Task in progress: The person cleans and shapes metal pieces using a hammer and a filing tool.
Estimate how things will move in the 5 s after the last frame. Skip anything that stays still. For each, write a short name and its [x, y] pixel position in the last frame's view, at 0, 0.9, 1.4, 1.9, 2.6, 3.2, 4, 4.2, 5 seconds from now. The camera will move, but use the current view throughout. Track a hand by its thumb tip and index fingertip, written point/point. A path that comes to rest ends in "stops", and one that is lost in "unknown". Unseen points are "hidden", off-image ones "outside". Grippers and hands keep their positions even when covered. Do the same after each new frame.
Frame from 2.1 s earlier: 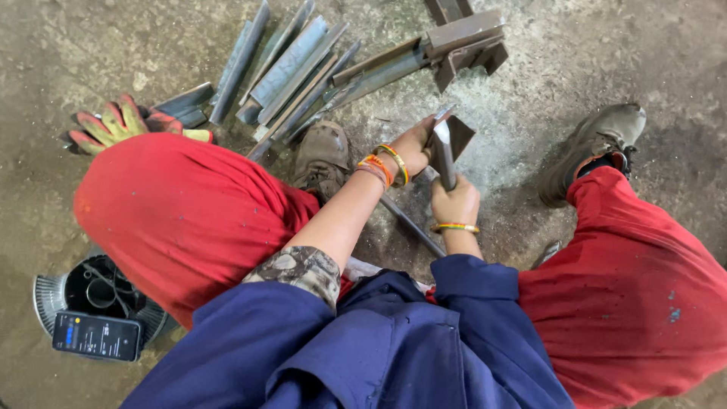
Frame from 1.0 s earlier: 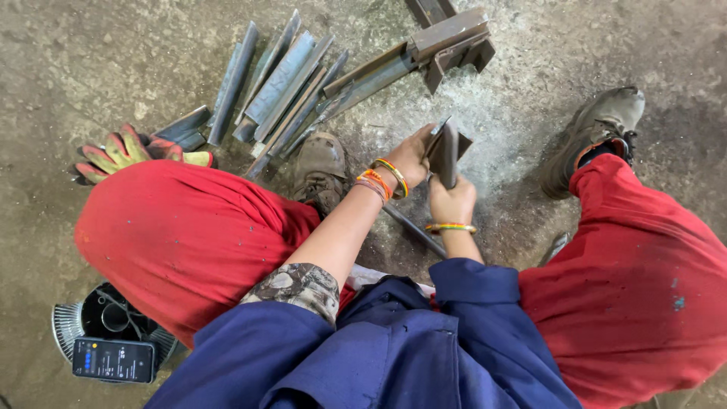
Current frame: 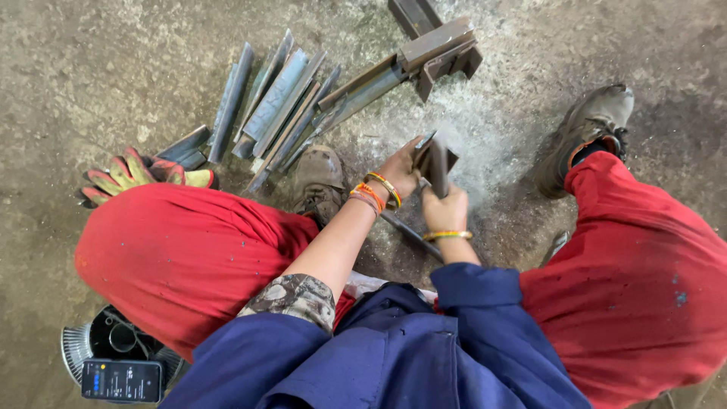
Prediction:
rusty steel angle piece: [433, 157] [462, 161] [459, 164] [436, 152] [444, 163] [429, 159] [439, 164] stops
steel chisel: [438, 170] hidden hidden [441, 158] [467, 151] [446, 163] [432, 184] [437, 178] [446, 172]
left hand: [413, 171]/[420, 135] [458, 167]/[461, 145] [454, 169]/[453, 147] [434, 161]/[434, 134] [435, 173]/[434, 140] [425, 163]/[422, 132] [429, 168]/[430, 138] [427, 174]/[427, 140] [432, 177]/[425, 144]
right hand: [427, 185]/[429, 189] [389, 190]/[400, 188] [450, 167]/[470, 157] [437, 177]/[451, 176] [442, 184]/[458, 186] [436, 189]/[452, 182] [423, 202]/[432, 195] [429, 196]/[440, 194] [438, 198]/[449, 199]

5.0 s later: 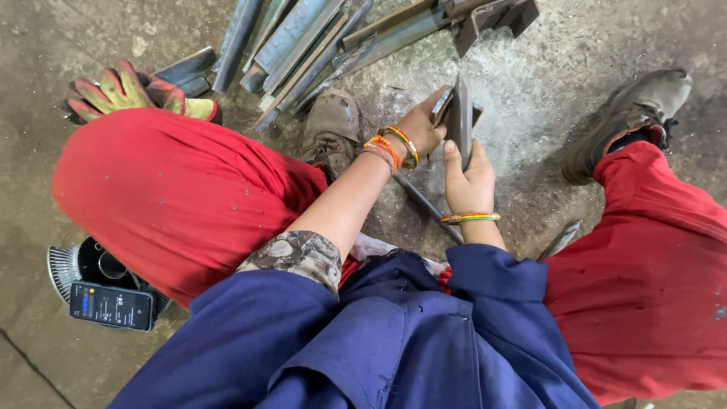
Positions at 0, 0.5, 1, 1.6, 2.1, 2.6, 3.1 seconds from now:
rusty steel angle piece: [454, 112] [451, 111] [461, 89] [430, 97] [369, 126] [250, 68] [248, 90]
steel chisel: [461, 123] [448, 134] [463, 119] [457, 160] [451, 180] [442, 193] [440, 203]
left hand: [441, 128]/[441, 88] [441, 115]/[445, 79] [451, 110]/[449, 74] [420, 99]/[412, 95] [342, 97]/[339, 117] [249, 62]/[268, 82] [411, 30]/[399, 23]
right hand: [447, 149]/[456, 153] [437, 150]/[450, 154] [450, 149]/[469, 148] [452, 173]/[467, 183] [452, 167]/[458, 180] [468, 150]/[478, 157] [469, 178]/[479, 179]

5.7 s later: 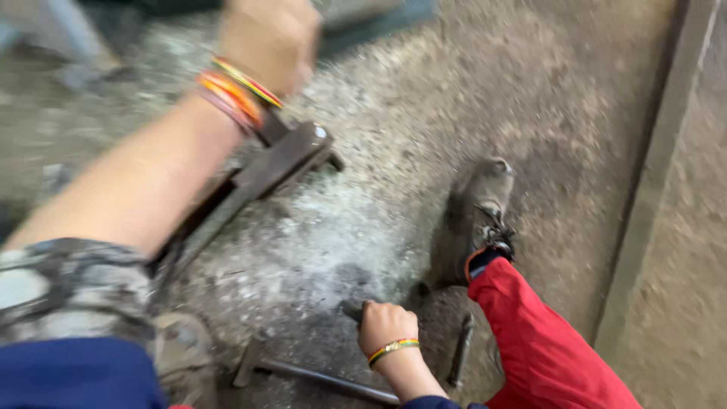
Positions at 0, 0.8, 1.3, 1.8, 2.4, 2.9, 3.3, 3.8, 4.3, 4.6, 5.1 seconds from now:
steel chisel: [358, 311] [365, 319] [363, 297] [361, 276] [356, 297] [366, 269] [370, 266] [356, 294] [362, 289] [355, 299] [373, 271]
blue-grey steel angle piece: [358, 20] [311, 300] [313, 298] [329, 291] [336, 283] [336, 281] [338, 279] [330, 290] [331, 288] [332, 281] [335, 286]
left hand: [315, 67]/[314, 57] [280, 324]/[273, 303] [277, 326]/[278, 312] [299, 335]/[292, 313] [300, 324]/[297, 310] [301, 324]/[297, 309] [302, 326]/[298, 313] [300, 333]/[292, 308] [299, 333]/[292, 312] [300, 326]/[293, 309] [297, 336]/[292, 318]
right hand: [366, 323]/[371, 318] [361, 335]/[380, 319] [359, 310]/[375, 302] [355, 296]/[366, 282] [349, 312]/[366, 300] [359, 288]/[374, 278] [362, 285]/[378, 275] [350, 305]/[367, 295] [357, 305]/[373, 294] [351, 312]/[369, 303] [365, 289]/[380, 280]

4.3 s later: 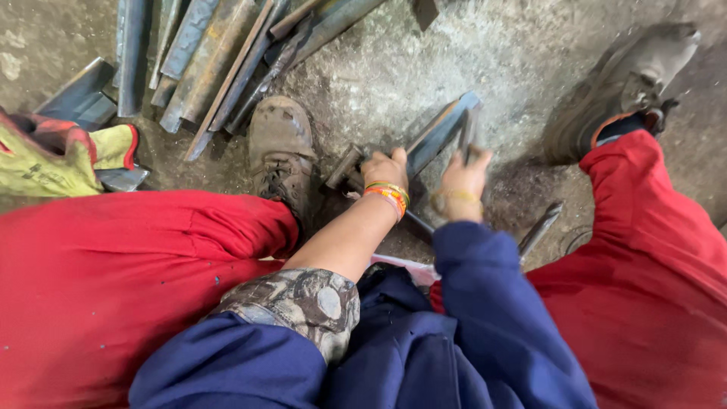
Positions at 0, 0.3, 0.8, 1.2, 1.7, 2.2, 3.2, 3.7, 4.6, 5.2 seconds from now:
steel chisel: [468, 136] [460, 144] [483, 120] [486, 114] [474, 141] [467, 141] [475, 131] [465, 138] [465, 121] [463, 140]
right hand: [460, 150]/[477, 143] [454, 156]/[472, 150] [471, 136]/[486, 131] [474, 131]/[490, 128] [468, 149]/[486, 145] [461, 154]/[477, 150] [467, 145]/[485, 134] [458, 153]/[476, 144] [456, 148]/[472, 138] [455, 158]/[470, 147]

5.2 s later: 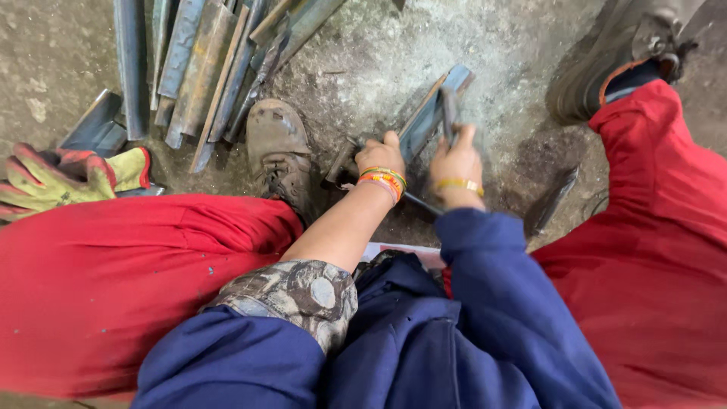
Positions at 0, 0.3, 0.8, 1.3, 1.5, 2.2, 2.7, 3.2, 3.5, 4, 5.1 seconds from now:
steel chisel: [449, 118] [453, 126] [494, 192] [492, 185] [485, 182] [500, 189] [438, 202] [410, 137] [396, 140] [403, 138] [409, 135]
blue-grey steel angle piece: [427, 118] [434, 117] [449, 128] [457, 114] [450, 110] [423, 144] [394, 136] [376, 131] stops
left hand: [390, 159]/[386, 147] [397, 158]/[391, 141] [413, 145]/[394, 127] [436, 143]/[412, 130] [430, 140]/[418, 130] [393, 123]/[393, 105] [400, 154]/[377, 139] [383, 92]/[362, 86] [370, 84]/[361, 77] [365, 86]/[345, 61] [370, 84]/[346, 48]
right hand: [443, 138]/[458, 125] [449, 146]/[464, 132] [494, 208]/[502, 193] [486, 199]/[496, 186] [481, 200]/[490, 187] [491, 203]/[505, 196] [442, 213]/[453, 194] [400, 106]/[419, 111] [385, 95]/[399, 105] [396, 87]/[408, 98] [406, 88]/[416, 99]

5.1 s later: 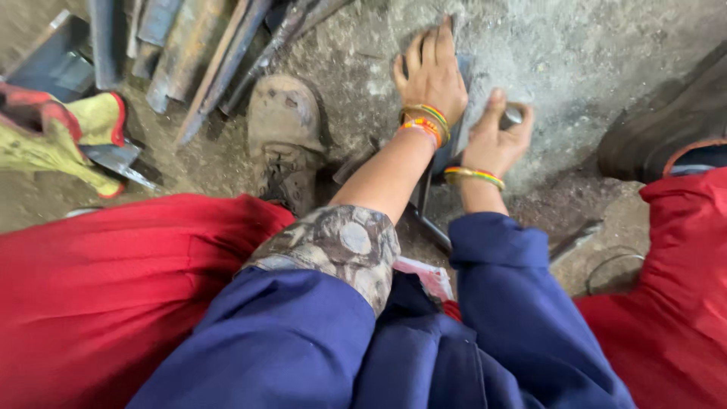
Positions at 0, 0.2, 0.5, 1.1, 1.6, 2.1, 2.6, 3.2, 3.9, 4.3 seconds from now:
steel chisel: [488, 139] [523, 150] [499, 140] [469, 127] [392, 110] [393, 95] [374, 74] [441, 133] [400, 141] [435, 108]
blue-grey steel angle piece: [451, 123] [451, 123] [451, 123] [451, 123] [451, 123] [451, 123] [451, 123] [465, 128] [434, 135] [446, 134]
metal-handled hammer: [411, 211] [411, 211] [411, 211] [411, 211] [428, 153] [426, 165] [551, 130] outside outside outside
left hand: [453, 65]/[443, 13] [460, 63]/[449, 17] [477, 88]/[450, 50] [493, 121]/[473, 108] [372, 62]/[372, 72] [355, 45]/[367, 60] [350, 21]/[358, 35] [465, 115]/[445, 114] [413, 86]/[405, 102] [428, 52]/[431, 70]
right hand: [506, 86]/[510, 101] [553, 101]/[548, 119] [519, 98]/[527, 103] [508, 160]/[517, 152] [462, 182]/[467, 179] [454, 200]/[461, 179] [535, 175]/[543, 176] outside outside outside

